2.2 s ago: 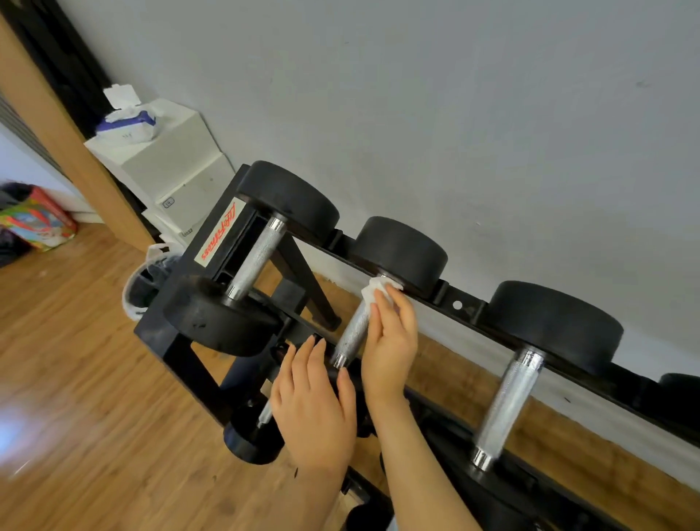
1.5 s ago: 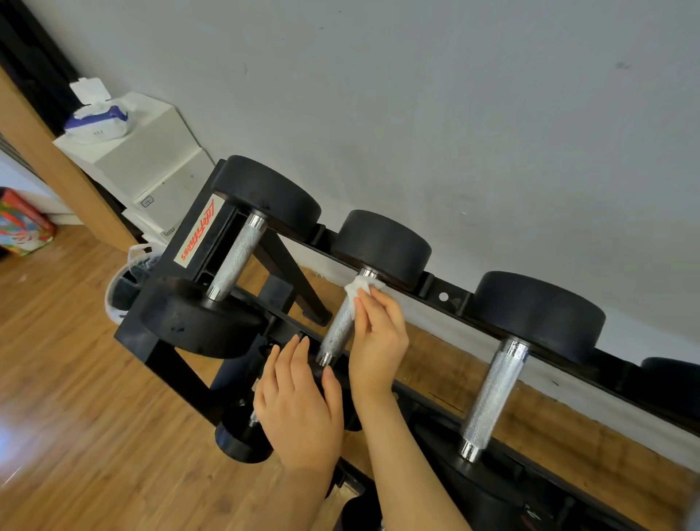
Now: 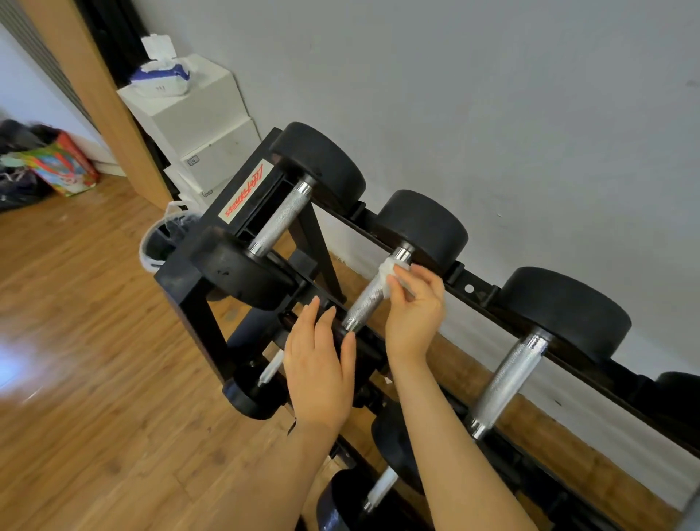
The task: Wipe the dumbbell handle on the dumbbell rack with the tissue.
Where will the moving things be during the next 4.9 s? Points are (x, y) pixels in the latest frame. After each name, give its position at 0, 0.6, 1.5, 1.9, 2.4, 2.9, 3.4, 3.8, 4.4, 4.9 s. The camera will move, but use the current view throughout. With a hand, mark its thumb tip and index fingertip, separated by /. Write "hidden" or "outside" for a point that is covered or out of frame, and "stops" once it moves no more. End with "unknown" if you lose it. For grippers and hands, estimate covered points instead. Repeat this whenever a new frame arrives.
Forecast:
small white tissue: (389, 273) (376, 285) (362, 287) (365, 288) (350, 305) (345, 305) (340, 317) (350, 311) (356, 314) (349, 319)
left hand: (345, 331)/(328, 310) (329, 347)/(309, 313) (332, 350)/(311, 312) stops
right hand: (392, 278)/(396, 266) (378, 295)/(379, 282) (367, 288)/(370, 277) (380, 303)/(373, 278) (367, 321)/(355, 297) (355, 317)/(349, 298) (355, 331)/(346, 309) (358, 323)/(352, 301) (359, 332)/(352, 310) (356, 340)/(352, 320)

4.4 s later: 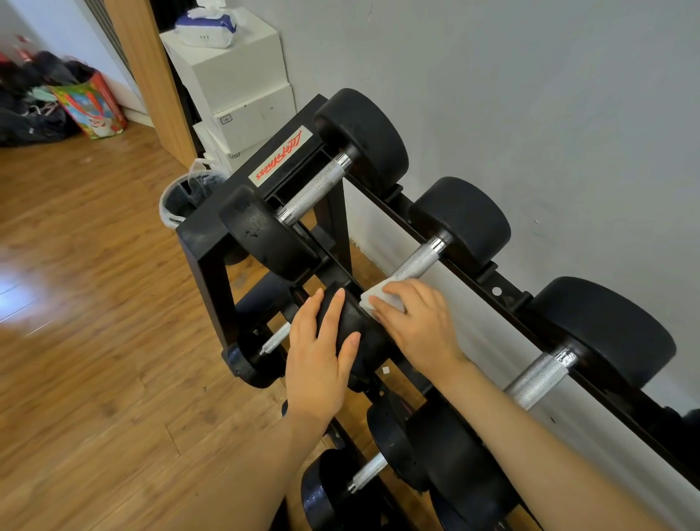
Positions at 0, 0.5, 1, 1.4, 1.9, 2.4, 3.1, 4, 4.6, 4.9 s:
small white tissue: (378, 298) (371, 302) (386, 291) (380, 299) (382, 298) (397, 294) (410, 275) (393, 264) (372, 291) (382, 284)
right hand: (379, 317)/(376, 293) (375, 324)/(374, 304) (390, 301)/(391, 290) (385, 311)/(384, 298) (388, 308)/(387, 296) (398, 301)/(398, 291) (415, 280)/(414, 267) (404, 289)/(402, 260) (387, 305)/(377, 286) (392, 306)/(385, 280)

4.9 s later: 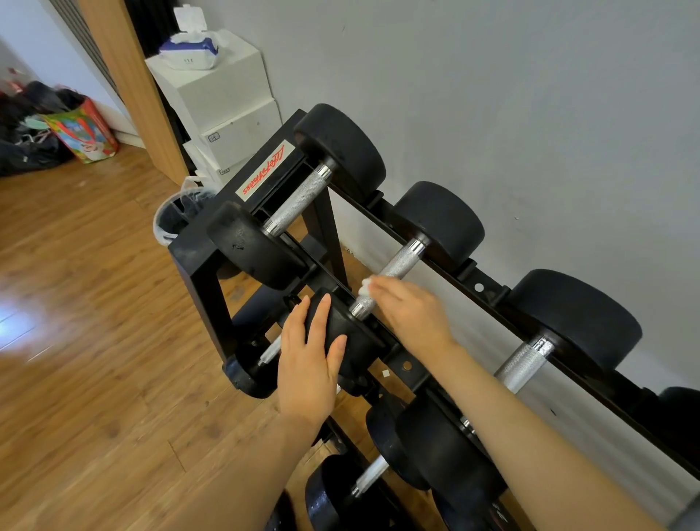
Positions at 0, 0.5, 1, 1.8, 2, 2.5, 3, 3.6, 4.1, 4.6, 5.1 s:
small white tissue: (366, 287) (436, 315) (502, 359) (503, 356) (508, 349) (498, 364) (495, 356) (518, 358) (513, 351) (507, 366) (517, 362)
left hand: (339, 333)/(323, 295) (375, 363)/(366, 318) (448, 400)/(433, 355) (465, 417)/(443, 385) (463, 416)/(443, 385) (467, 433)/(446, 399) stops
right hand: (378, 308)/(369, 283) (442, 322)/(442, 306) (508, 376)/(509, 355) (510, 379)/(515, 352) (517, 374)/(522, 345) (509, 384)/(509, 353) (509, 381)/(511, 346) (530, 375)/(523, 347) (521, 373)/(525, 348) (516, 389)/(510, 363) (527, 383)/(520, 359)

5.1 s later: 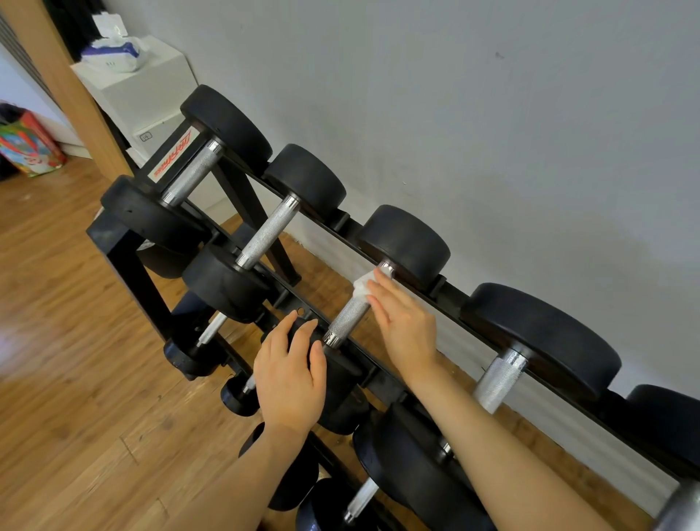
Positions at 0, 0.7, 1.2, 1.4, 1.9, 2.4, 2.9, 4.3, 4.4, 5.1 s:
small white tissue: (364, 285) (374, 284) (380, 278) (372, 275) (372, 277) (378, 279) (376, 273) (377, 283) (377, 282) (369, 296)
right hand: (370, 299)/(370, 283) (378, 296)/(381, 284) (382, 284)/(386, 277) (379, 282)/(381, 273) (376, 289)/(386, 279) (379, 288)/(386, 279) (377, 279)/(383, 272) (374, 292)/(382, 281) (374, 290)/(383, 279) (365, 305)/(374, 293)

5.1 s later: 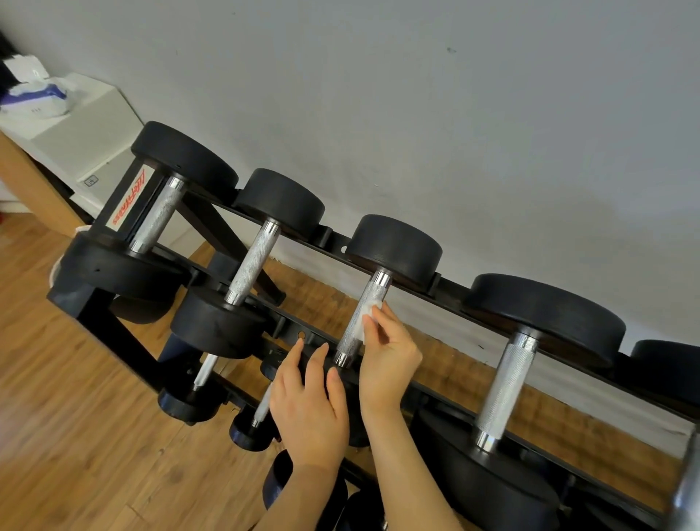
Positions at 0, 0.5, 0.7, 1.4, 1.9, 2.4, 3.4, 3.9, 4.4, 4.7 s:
small white tissue: (372, 309) (369, 316) (375, 297) (359, 305) (367, 301) (351, 321) (344, 327) (348, 318) (347, 322) (340, 336)
right hand: (369, 318)/(376, 304) (368, 323)/(373, 309) (375, 304)/(377, 292) (360, 314)/(362, 297) (376, 322)/(368, 291) (360, 327)/(353, 309) (352, 327)/(349, 316) (368, 328)/(352, 305) (355, 321)/(344, 314) (348, 332)/(338, 325)

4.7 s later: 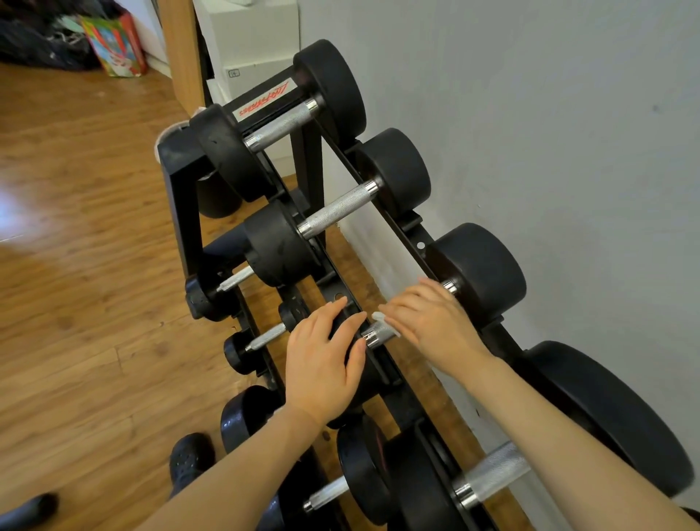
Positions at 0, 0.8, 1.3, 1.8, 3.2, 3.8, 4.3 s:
small white tissue: (380, 317) (391, 316) (375, 324) (365, 332) (379, 323) (375, 331) (388, 325)
left hand: (359, 335)/(358, 315) (348, 352)/(338, 312) (340, 359)/(331, 319) stops
right hand: (389, 318)/(383, 307) (405, 321)/(395, 302) (388, 330)/(378, 314) (382, 339)/(366, 322) (387, 348)/(383, 316) (377, 340)/(376, 330) (393, 344)/(395, 325)

